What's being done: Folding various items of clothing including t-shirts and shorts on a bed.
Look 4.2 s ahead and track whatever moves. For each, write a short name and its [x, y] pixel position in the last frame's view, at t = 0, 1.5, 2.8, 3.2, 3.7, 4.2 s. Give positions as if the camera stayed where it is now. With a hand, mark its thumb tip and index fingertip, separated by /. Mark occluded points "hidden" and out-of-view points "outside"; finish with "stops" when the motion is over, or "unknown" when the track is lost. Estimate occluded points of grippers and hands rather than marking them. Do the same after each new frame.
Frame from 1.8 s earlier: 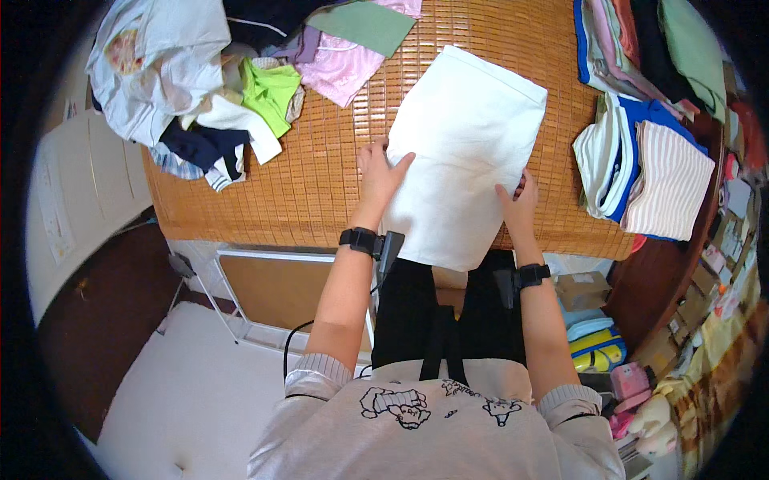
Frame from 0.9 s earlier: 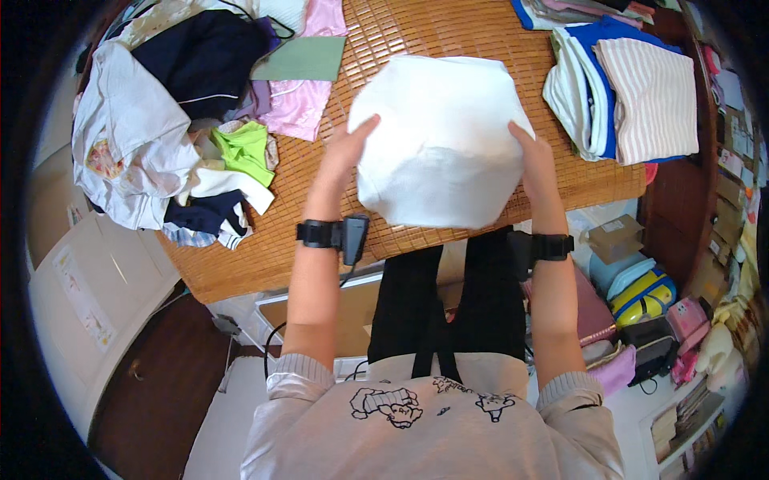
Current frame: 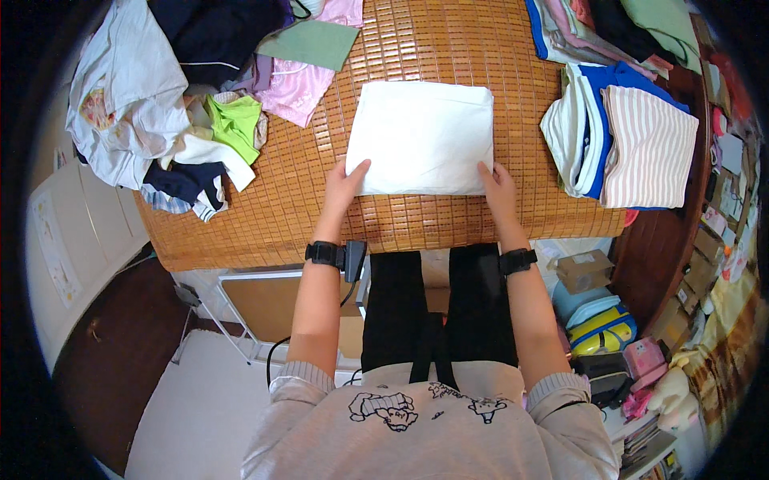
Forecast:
plain white garment: [422, 139] [425, 153] [649, 147] [654, 148] [661, 151] [661, 151]
left hand: [366, 162]/[365, 162] [351, 186]/[356, 185] [602, 190]/[598, 147] [601, 190]/[599, 142] [550, 180]/[543, 135] [375, 228]/[360, 204]
right hand: [480, 164]/[480, 169] [464, 200]/[456, 184] [675, 182]/[683, 172] [676, 187]/[687, 173] [651, 127]/[665, 108] [637, 143]/[652, 118]

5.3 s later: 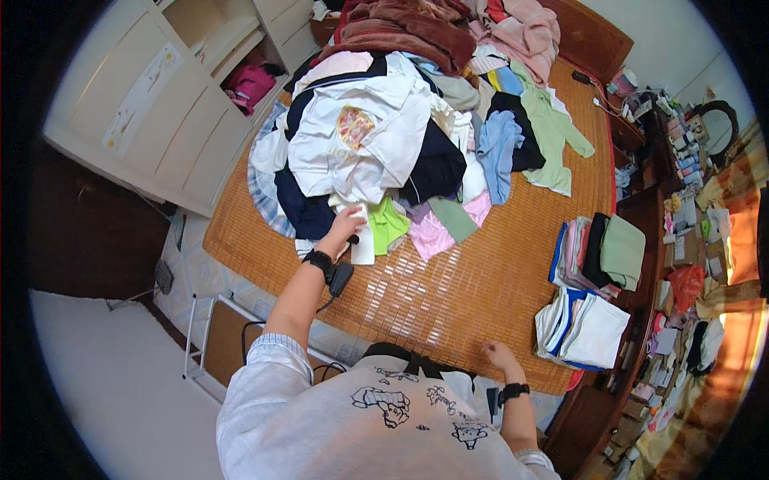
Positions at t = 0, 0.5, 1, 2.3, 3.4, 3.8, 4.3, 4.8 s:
white T-shirt with cap print: [358, 132] [354, 128] [360, 140] [503, 383] [503, 348] [548, 332] [461, 307] [451, 310]
left hand: [363, 220]/[360, 210] [385, 163]/[381, 152] [418, 232]/[424, 220] [535, 350]/[540, 347] [448, 290]/[464, 279] [435, 277]/[448, 271] [384, 344]/[391, 339] [378, 372]/[383, 360]
right hand: [484, 348]/[484, 346] [486, 380]/[483, 380] [477, 313]/[481, 292] [513, 351]/[517, 331] [578, 328]/[575, 319] [619, 339]/[627, 326] [490, 377]/[486, 371] [471, 397]/[465, 391]

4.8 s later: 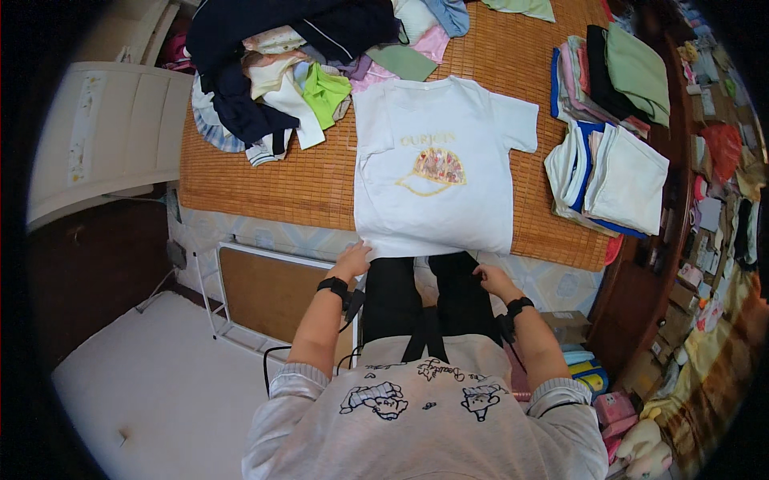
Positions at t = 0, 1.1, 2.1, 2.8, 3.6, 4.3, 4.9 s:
white T-shirt with cap print: [435, 170] [433, 169] [427, 158] [429, 159] [429, 160] [440, 165] [439, 147]
left hand: [365, 266]/[370, 250] [384, 210]/[382, 183] [383, 203]/[382, 186] [390, 205]/[385, 187] [392, 183]/[387, 162] [392, 142]/[380, 123] [479, 142]/[473, 137]
right hand: [484, 280]/[475, 273] [476, 240]/[479, 210] [354, 153]/[362, 145] [391, 155]/[399, 138] [465, 161]/[484, 147] [520, 160]/[525, 163] [483, 161]/[484, 154]

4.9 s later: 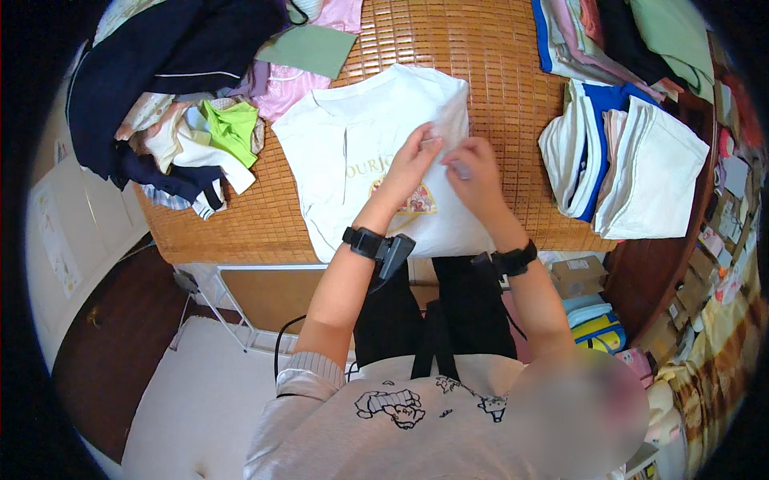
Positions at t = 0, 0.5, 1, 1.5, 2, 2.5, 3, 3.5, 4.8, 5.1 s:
white T-shirt with cap print: [387, 163] [384, 163] [389, 167] [394, 168] [397, 168] [397, 182] [404, 192] [402, 200] [381, 161] [385, 162]
left hand: [441, 145]/[435, 129] [421, 150]/[410, 146] [381, 181]/[374, 160] [317, 257]/[312, 257] [344, 257]/[344, 255] [330, 266]/[337, 261] [337, 271]/[344, 272] [326, 283]/[318, 277] [263, 146]/[265, 147] [311, 171]/[299, 146]
right hand: [452, 166]/[452, 158] [442, 189]/[446, 156] [449, 203]/[438, 169] [492, 233]/[502, 221] [485, 243]/[491, 243] [480, 270]/[480, 266] [479, 273]/[480, 265] [491, 294]/[491, 283] [520, 101]/[521, 103] [429, 177]/[431, 145]

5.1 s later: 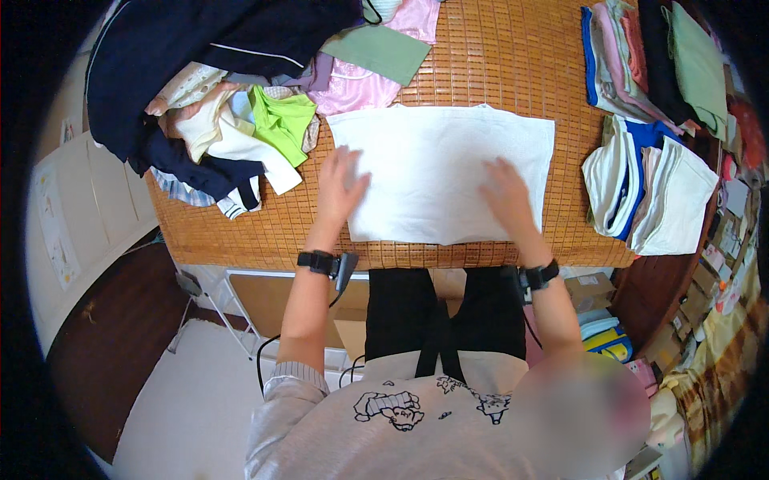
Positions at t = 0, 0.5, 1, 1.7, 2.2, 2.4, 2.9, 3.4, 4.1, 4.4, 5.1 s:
white T-shirt with cap print: [440, 175] [437, 177] [443, 184] [466, 193] [465, 198] [474, 207] [531, 159] [478, 174] [479, 166] [473, 177] [504, 269]
left hand: [365, 178]/[355, 151] [391, 236]/[370, 198] [406, 272]/[383, 233] [412, 191]/[398, 169] [416, 184]/[409, 177] [432, 179]/[435, 180] [430, 164]/[436, 145] [420, 181]/[417, 185] [428, 184]/[404, 168] [420, 211]/[401, 190] [434, 282]/[436, 261]
right hand: [482, 193]/[487, 162] [473, 226]/[465, 179] [529, 212]/[535, 174] [498, 235]/[505, 238] [500, 235]/[492, 230] [532, 232]/[520, 227] [605, 225]/[593, 213] [528, 205]/[528, 203] [529, 199]/[540, 190] [519, 221]/[525, 217] [563, 285]/[557, 261]

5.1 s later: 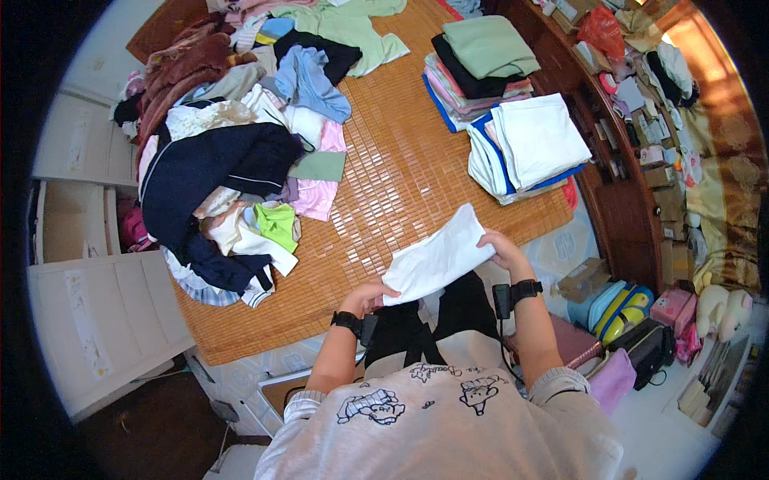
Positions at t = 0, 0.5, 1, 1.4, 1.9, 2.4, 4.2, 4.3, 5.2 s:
white T-shirt with cap print: [439, 259] [546, 114] [537, 138] stops
navy shorts with white piping: [214, 168] [214, 168] [214, 168] [214, 168] [214, 168] [214, 168] [278, 174] [283, 178] [380, 156]
left hand: [400, 294]/[400, 284] [511, 164]/[492, 133] [509, 186]/[483, 163] [418, 238]/[397, 221] [374, 304]/[376, 306] [330, 290]/[315, 281] [297, 227]/[300, 222] [321, 236]/[323, 230] [344, 264]/[334, 214]
right hand: [481, 244]/[471, 234] [603, 140]/[594, 124] [575, 149]/[580, 132] [525, 150]/[529, 118] [521, 158]/[522, 127] [504, 228]/[504, 228] [446, 269]/[444, 240] [429, 268]/[424, 226] [377, 155]/[367, 150]

